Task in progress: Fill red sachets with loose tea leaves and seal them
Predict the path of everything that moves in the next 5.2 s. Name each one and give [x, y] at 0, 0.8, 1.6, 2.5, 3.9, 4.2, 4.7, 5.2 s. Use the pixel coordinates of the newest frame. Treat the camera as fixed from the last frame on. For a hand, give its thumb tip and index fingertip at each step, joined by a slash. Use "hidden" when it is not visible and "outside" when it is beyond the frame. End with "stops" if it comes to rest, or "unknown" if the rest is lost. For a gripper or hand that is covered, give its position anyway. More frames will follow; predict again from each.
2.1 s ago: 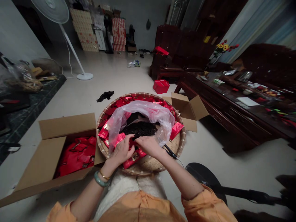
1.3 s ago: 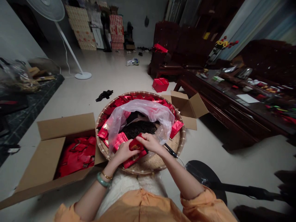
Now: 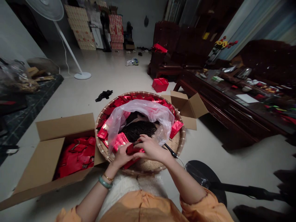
red foil tea sachet: [133, 149] [140, 155] [139, 159] [137, 155] [136, 158] stops
black handheld heat sealer: [171, 151] [171, 151] [171, 151] [166, 149] [147, 144] [147, 144] [146, 145] [150, 140]
left hand: [137, 154]/[134, 147] [146, 155]/[142, 151] [140, 144]/[141, 148] [143, 151]/[142, 147] [145, 153]/[143, 151] [139, 140]/[141, 140] [138, 142]/[144, 147] [137, 142]/[145, 155]
right hand: [134, 158]/[132, 150] [134, 140]/[141, 143] [137, 137]/[144, 144] [164, 151]/[166, 145] [150, 146]/[151, 149] [150, 146]/[150, 149] [144, 146]/[145, 149] [147, 143]/[147, 143]

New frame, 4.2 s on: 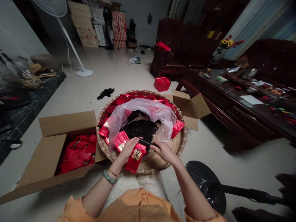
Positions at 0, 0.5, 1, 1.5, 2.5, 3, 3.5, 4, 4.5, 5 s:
red foil tea sachet: [136, 158] [135, 159] [136, 156] [136, 159] [136, 159] [136, 153] [137, 154] [139, 160] [136, 152] [139, 141]
black handheld heat sealer: [148, 144] [147, 144] [151, 139] [147, 142] [147, 142] [175, 142] [168, 152] stops
left hand: [140, 139]/[142, 139] [139, 141]/[145, 146] [138, 141]/[146, 155] [138, 142]/[147, 154] [139, 142]/[146, 154] [140, 142]/[141, 142] [140, 140]/[140, 142] [139, 141]/[137, 149] [132, 135]/[137, 137] [142, 147]/[141, 144]
right hand: [151, 146]/[151, 148] [145, 145]/[146, 148] [148, 142]/[148, 142] [144, 144]/[144, 143] [144, 145]/[144, 144] [174, 141]/[179, 137] [156, 145]/[156, 138] [144, 143]/[143, 147] [138, 154]/[140, 143] [141, 150]/[143, 141]

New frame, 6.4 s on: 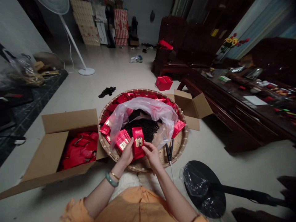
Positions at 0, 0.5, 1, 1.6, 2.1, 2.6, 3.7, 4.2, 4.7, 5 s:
red foil tea sachet: [138, 142] [141, 143] [140, 143] [136, 147] [137, 154] [139, 156] [138, 161] [141, 151] [143, 152] [143, 158]
black handheld heat sealer: [169, 151] [169, 151] [169, 151] [169, 151] [170, 147] [165, 140] [153, 150] [151, 149] [155, 146] [157, 144]
left hand: [134, 137]/[141, 138] [140, 143]/[139, 135] [140, 143]/[139, 136] [138, 140]/[141, 137] [133, 139]/[145, 143] [140, 142]/[149, 151] [143, 147]/[144, 148] [145, 152]/[140, 142] [145, 153]/[139, 143] [144, 153]/[145, 153]
right hand: [143, 147]/[143, 144] [136, 152]/[141, 141] [138, 152]/[141, 143] [140, 154]/[143, 143] [166, 149]/[171, 139] [169, 148]/[167, 140] [155, 153]/[152, 151] [152, 152]/[150, 150] unknown

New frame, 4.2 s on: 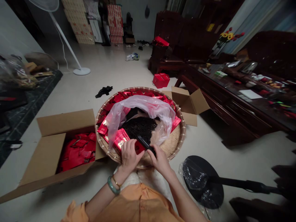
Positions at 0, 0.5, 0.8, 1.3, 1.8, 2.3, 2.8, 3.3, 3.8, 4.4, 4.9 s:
red foil tea sachet: [139, 149] [141, 150] [141, 155] [143, 153] [142, 152] [142, 153] [143, 149] [143, 152] [143, 157] [145, 158] [144, 155]
black handheld heat sealer: [147, 146] [150, 144] [152, 142] [155, 147] [158, 149] [159, 149] [158, 145] [159, 145] [160, 145] [164, 143] [162, 141]
left hand: [143, 149]/[138, 140] [143, 151]/[137, 141] [142, 151]/[143, 150] [143, 151]/[145, 153] [143, 149]/[145, 149] [142, 149]/[143, 151] [142, 151]/[144, 152] [143, 148]/[144, 151] [144, 151]/[143, 148] [149, 160]/[147, 150] [146, 154]/[148, 151]

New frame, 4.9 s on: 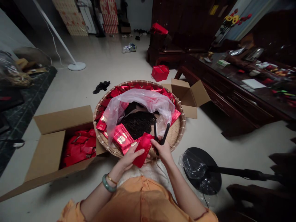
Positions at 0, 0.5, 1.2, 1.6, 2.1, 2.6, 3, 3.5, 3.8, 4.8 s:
red foil tea sachet: [143, 150] [138, 146] [134, 152] [132, 158] [138, 152] [137, 151] [136, 150] [134, 144] [129, 138] [135, 144]
black handheld heat sealer: [160, 136] [149, 136] [145, 149] [148, 161] [153, 167] [151, 157] [150, 146] [154, 141] [158, 153] [157, 158]
left hand: [145, 149]/[146, 146] [137, 136]/[144, 142] [133, 139]/[142, 147] [131, 148]/[137, 150] [140, 151]/[136, 141] [138, 149]/[134, 140] [138, 142]/[140, 143] [140, 143]/[137, 137] [133, 136]/[131, 132] [136, 136]/[137, 134]
right hand: [152, 139]/[154, 143] [151, 135]/[150, 137] [147, 137]/[148, 139] [151, 143]/[150, 142] [153, 146]/[152, 146] [151, 143]/[151, 143] [150, 139]/[150, 141] [154, 141]/[154, 137] [161, 155]/[158, 147] [137, 148]/[138, 145]

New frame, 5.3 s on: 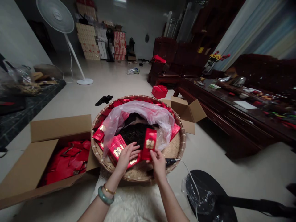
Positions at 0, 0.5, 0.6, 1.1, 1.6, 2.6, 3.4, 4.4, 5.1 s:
red foil tea sachet: [149, 144] [175, 139] [176, 141] [177, 145] [174, 145] stops
red foil tea sachet: [134, 160] [134, 160] [134, 158] [134, 153] [135, 151] [131, 155] [131, 147] [129, 152] [134, 152]
left hand: [134, 145]/[136, 144] [131, 149]/[131, 146] [133, 155]/[133, 149] [131, 155]/[133, 153] [133, 153]/[133, 151] [135, 154]/[136, 156] [133, 151]/[132, 149] [126, 145]/[131, 145] [134, 159]/[138, 147]
right hand: [151, 151]/[151, 149] [166, 146]/[174, 141] [160, 147]/[168, 141] [174, 141]/[175, 140] [143, 148]/[144, 139] [143, 149]/[142, 140] [147, 146]/[148, 150] [144, 152]/[137, 153] [140, 146]/[132, 151]

